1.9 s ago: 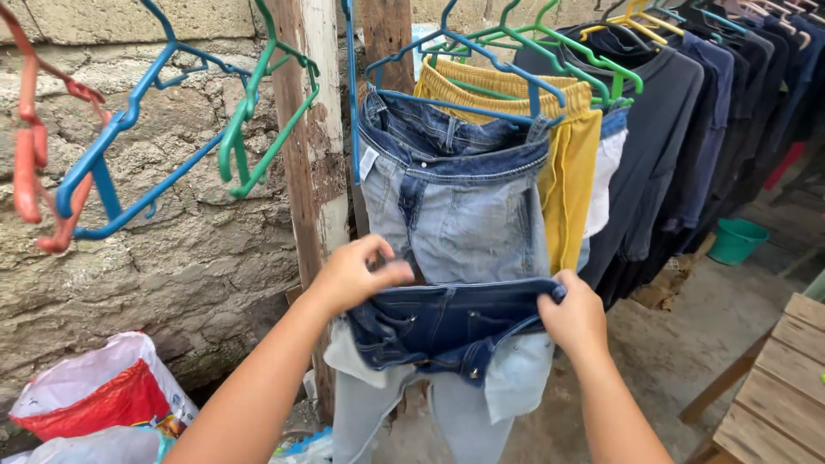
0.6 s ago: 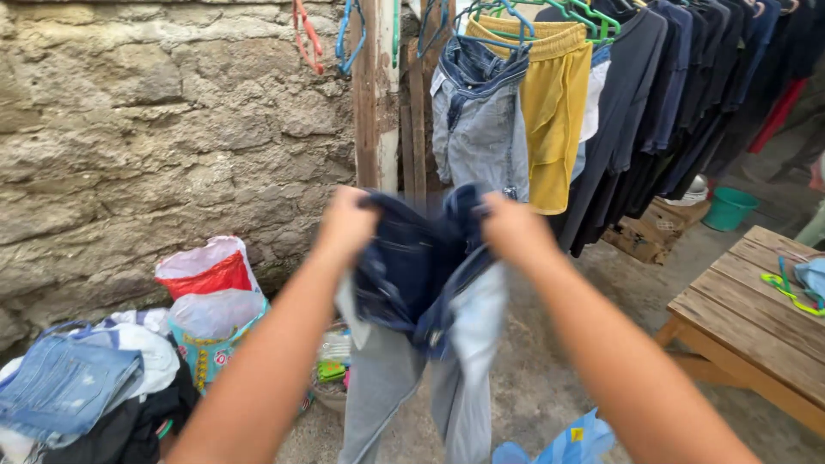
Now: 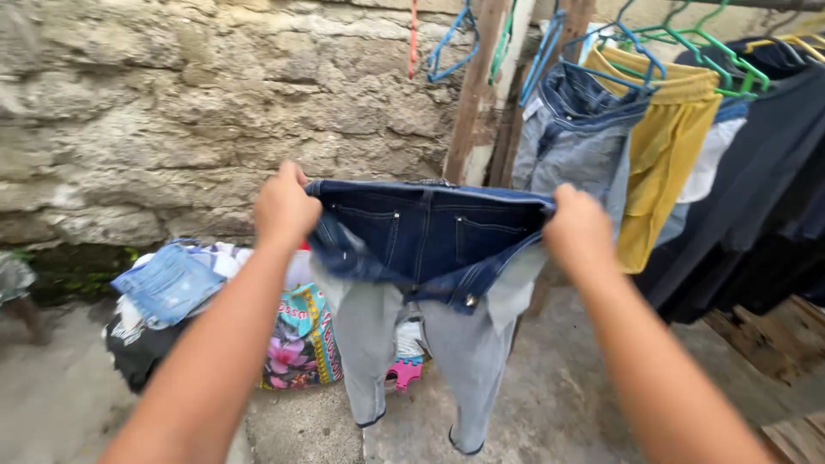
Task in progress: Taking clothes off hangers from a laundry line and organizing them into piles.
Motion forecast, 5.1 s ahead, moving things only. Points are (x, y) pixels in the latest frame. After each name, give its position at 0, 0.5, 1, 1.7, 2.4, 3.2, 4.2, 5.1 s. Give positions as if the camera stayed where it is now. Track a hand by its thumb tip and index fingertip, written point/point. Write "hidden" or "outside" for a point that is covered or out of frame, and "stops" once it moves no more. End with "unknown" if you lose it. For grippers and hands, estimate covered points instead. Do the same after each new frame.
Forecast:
inside-out long jeans: (423, 284) (386, 321) (328, 395) outside outside outside outside outside
left hand: (315, 202)/(309, 191) (257, 277)/(261, 259) (180, 352)/(205, 344) outside outside outside outside outside
right hand: (558, 218)/(557, 208) (494, 245)/(492, 242) (392, 248)/(364, 242) (41, 410)/outside outside outside (46, 420)/(7, 413) (18, 411)/outside

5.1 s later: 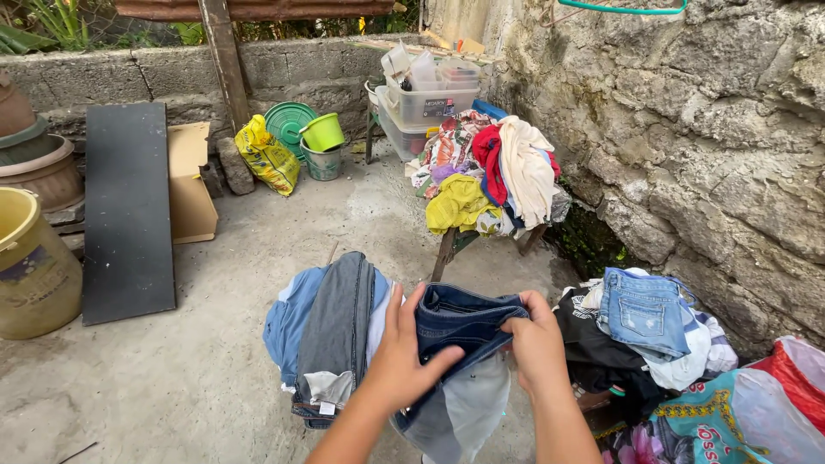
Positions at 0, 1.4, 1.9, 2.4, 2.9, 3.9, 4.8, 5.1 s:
inside-out long jeans: (462, 367) (459, 296) (382, 275) (318, 229) (267, 221) (278, 147) (127, 119) (52, 147)
left hand: (456, 349)/(414, 285) (409, 261)/(415, 225) (330, 248)/(305, 194) (248, 209)/(268, 185) (201, 171)/(221, 160) (191, 45)/(200, 35) outside outside
right hand: (508, 324)/(507, 307) (515, 202)/(510, 198) (406, 168)/(391, 164) (315, 96)/(309, 88) (288, 110)/(278, 94) (276, 238)/(282, 214) (188, 174)/(203, 178) (133, 173)/(137, 180)

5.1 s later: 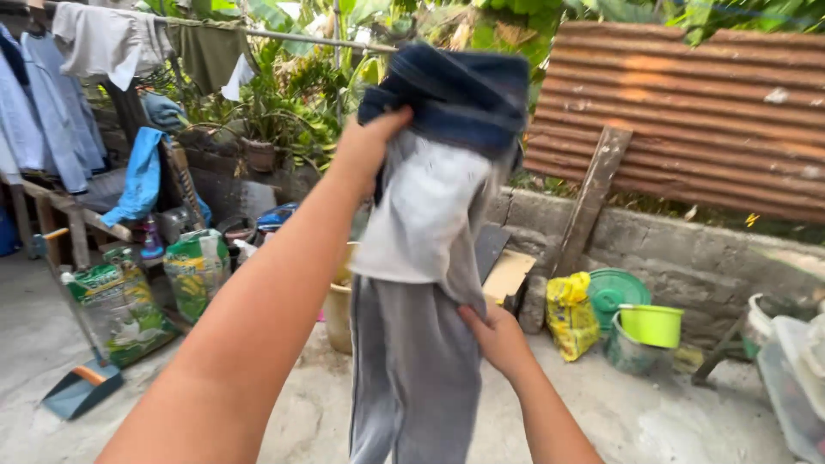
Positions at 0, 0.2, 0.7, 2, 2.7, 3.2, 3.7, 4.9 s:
inside-out long jeans: (425, 251) (410, 224) (380, 214) (558, 331) outside outside outside hidden
left hand: (405, 112)/(403, 108) (385, 77)/(395, 71) (324, 41)/(331, 32) (566, 249)/(568, 226) outside outside outside unknown
right hand: (463, 310)/(459, 312) (425, 303)/(432, 270) (428, 322)/(426, 312) (658, 271)/(673, 256) outside outside outside unknown

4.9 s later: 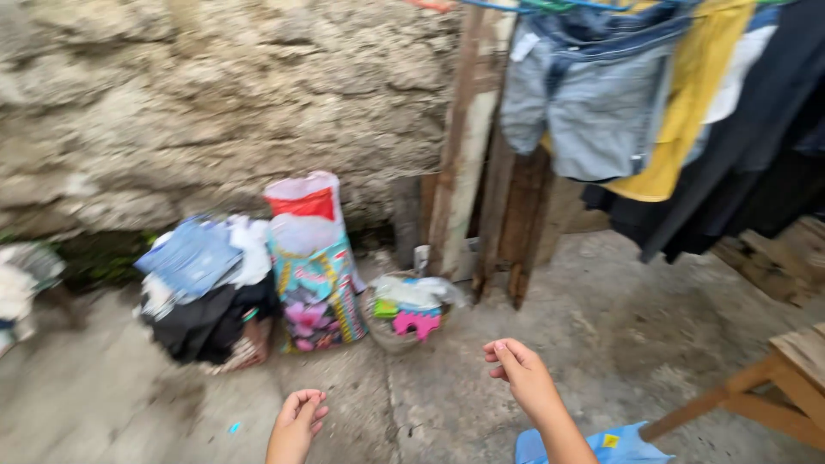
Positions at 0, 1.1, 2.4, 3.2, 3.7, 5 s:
inside-out denim shorts: (593, 90) (593, 90) (593, 98) (590, 136) (595, 135) (543, 188)
left hand: (316, 396)/(321, 394) (517, 112)/(520, 105) outside (573, 25)/(573, 25) (572, 29)/(563, 28) (529, 67)/(532, 76)
right hand: (498, 345)/(485, 351) (623, 88)/(620, 96) (698, 40)/(694, 45) (689, 70)/(681, 74) outside (624, 116)/(623, 124)

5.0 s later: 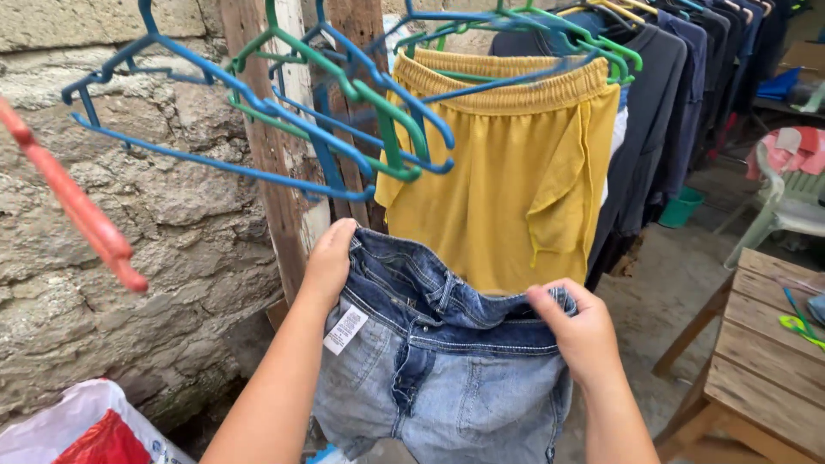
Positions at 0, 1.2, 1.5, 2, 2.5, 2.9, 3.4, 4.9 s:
inside-out denim shorts: (438, 361) outside outside outside outside hidden hidden hidden
left hand: (352, 226)/(361, 234) outside outside unknown
right hand: (533, 293)/(532, 300) outside outside outside outside outside unknown

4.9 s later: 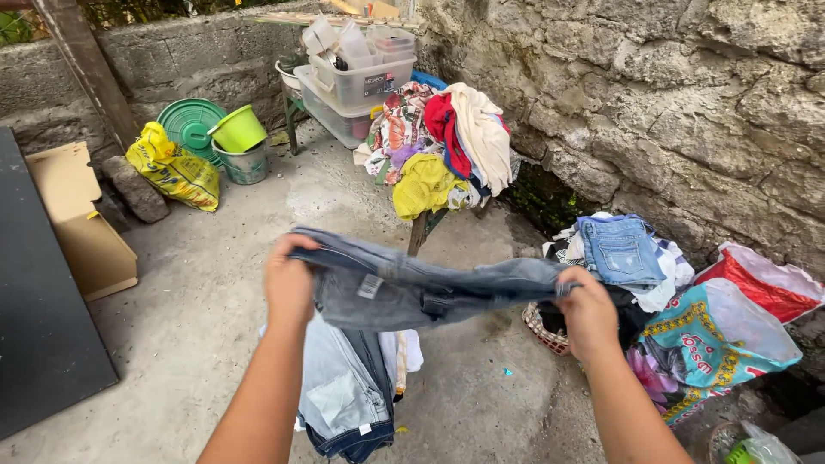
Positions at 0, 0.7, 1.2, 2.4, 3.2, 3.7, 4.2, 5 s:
inside-out denim shorts: (425, 286) (420, 420) (374, 348) (336, 338) hidden hidden hidden hidden
left hand: (321, 260)/(328, 245) (307, 403)/(327, 396) (270, 340)/(271, 325) (329, 390)/(331, 385) unknown
right hand: (565, 292)/(562, 281) (530, 371)/(537, 376) (460, 300)/(470, 300) (461, 355)/(455, 353) outside unknown

